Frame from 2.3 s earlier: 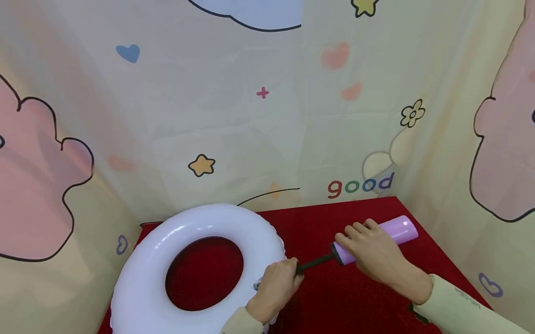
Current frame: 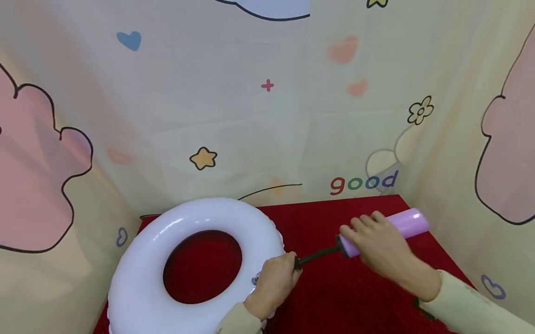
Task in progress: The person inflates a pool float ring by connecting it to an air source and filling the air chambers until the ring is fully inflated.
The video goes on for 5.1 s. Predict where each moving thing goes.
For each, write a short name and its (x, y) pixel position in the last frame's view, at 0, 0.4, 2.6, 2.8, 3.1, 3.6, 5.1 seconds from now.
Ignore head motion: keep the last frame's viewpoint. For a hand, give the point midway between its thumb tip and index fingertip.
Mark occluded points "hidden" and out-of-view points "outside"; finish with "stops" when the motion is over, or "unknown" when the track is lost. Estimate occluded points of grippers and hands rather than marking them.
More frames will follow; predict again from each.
purple hand air pump: (364, 239) (346, 250) (353, 247) (373, 232) (344, 250) (372, 231) (361, 236)
left hand: (298, 262) (300, 263) (307, 263) (300, 262) (309, 261) (298, 264) (303, 262)
right hand: (343, 239) (333, 246) (340, 245) (357, 234) (330, 245) unknown

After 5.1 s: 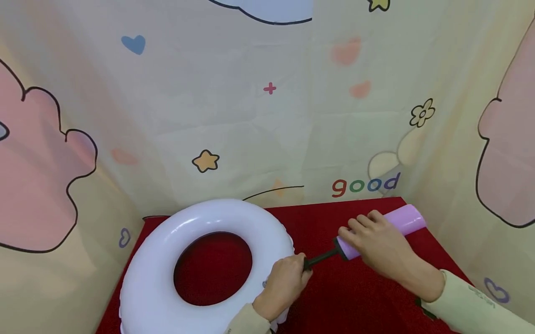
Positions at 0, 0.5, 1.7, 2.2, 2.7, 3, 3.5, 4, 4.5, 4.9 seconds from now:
purple hand air pump: (363, 238) (340, 253) (362, 246) (337, 253) (377, 238) (337, 256) (374, 241) (348, 256) (359, 252) (337, 259)
right hand: (352, 237) (327, 250) (351, 243) (328, 251) (361, 236) (325, 252) (351, 243) (333, 255) (345, 246) (324, 253)

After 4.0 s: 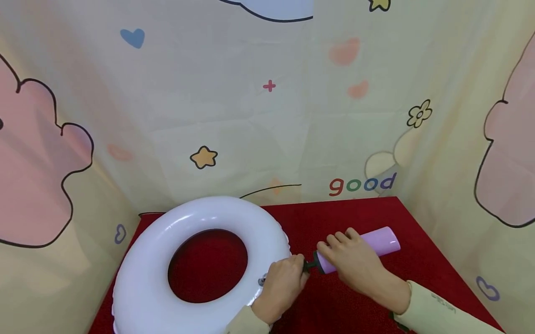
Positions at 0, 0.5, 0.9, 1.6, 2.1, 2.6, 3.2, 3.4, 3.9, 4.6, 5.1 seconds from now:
purple hand air pump: (344, 254) (356, 251) (334, 257) (367, 239) (345, 248) (371, 227) (336, 250) (353, 242) (344, 244) (368, 240) (336, 254)
right hand: (330, 253) (342, 244) (321, 251) (355, 238) (330, 244) (356, 228) (323, 246) (339, 241) (329, 240) (356, 238) (325, 248)

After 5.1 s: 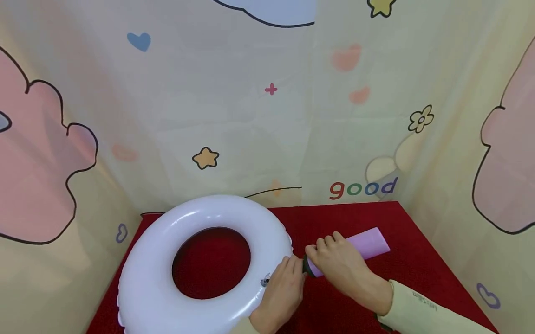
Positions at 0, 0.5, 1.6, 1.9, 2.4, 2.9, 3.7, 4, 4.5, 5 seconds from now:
purple hand air pump: (335, 257) (334, 257) (330, 253) (331, 254) (329, 253) (342, 241) (385, 237) (392, 245) (392, 257) (392, 258)
left hand: (304, 263) (304, 264) (262, 265) (265, 271) (267, 275) (266, 275) (265, 274) (265, 274) (264, 273) (251, 261)
right hand: (324, 251) (316, 259) (305, 256) (305, 257) (304, 257) (315, 245) (352, 223) (358, 229) (361, 241) (348, 233)

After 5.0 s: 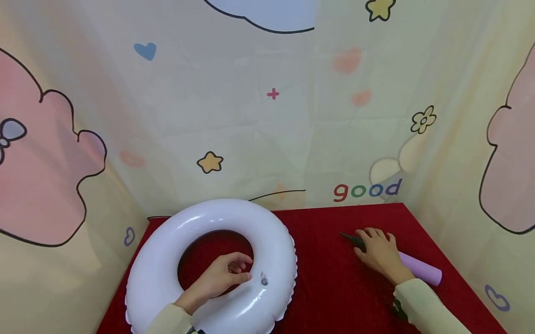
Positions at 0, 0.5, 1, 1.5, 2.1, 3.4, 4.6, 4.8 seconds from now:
left hand: (255, 262) (240, 256) (263, 271) (267, 274) (270, 274) (271, 275) (179, 231) (153, 236)
right hand: (352, 235) (307, 243) (274, 262) (266, 266) (272, 271) (273, 272) (288, 244) (290, 238)

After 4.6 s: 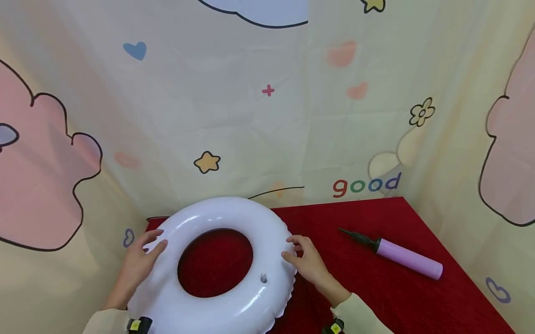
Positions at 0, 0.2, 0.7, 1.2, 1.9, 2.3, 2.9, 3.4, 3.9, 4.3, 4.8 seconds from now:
white and navy inflatable swim ring: (213, 263) (213, 263) (214, 263) (224, 262) (266, 247) (274, 223) (280, 199) (282, 236) (287, 256) (284, 263) (289, 262)
left hand: (176, 232) (151, 237) (151, 253) (159, 255) (197, 243) (201, 232) (191, 220) (190, 229) (197, 238) (206, 246) (219, 253)
right hand: (286, 242) (289, 236) (287, 237) (296, 238) (336, 227) (352, 210) (367, 206) (375, 215) (376, 223) (361, 243) (357, 241)

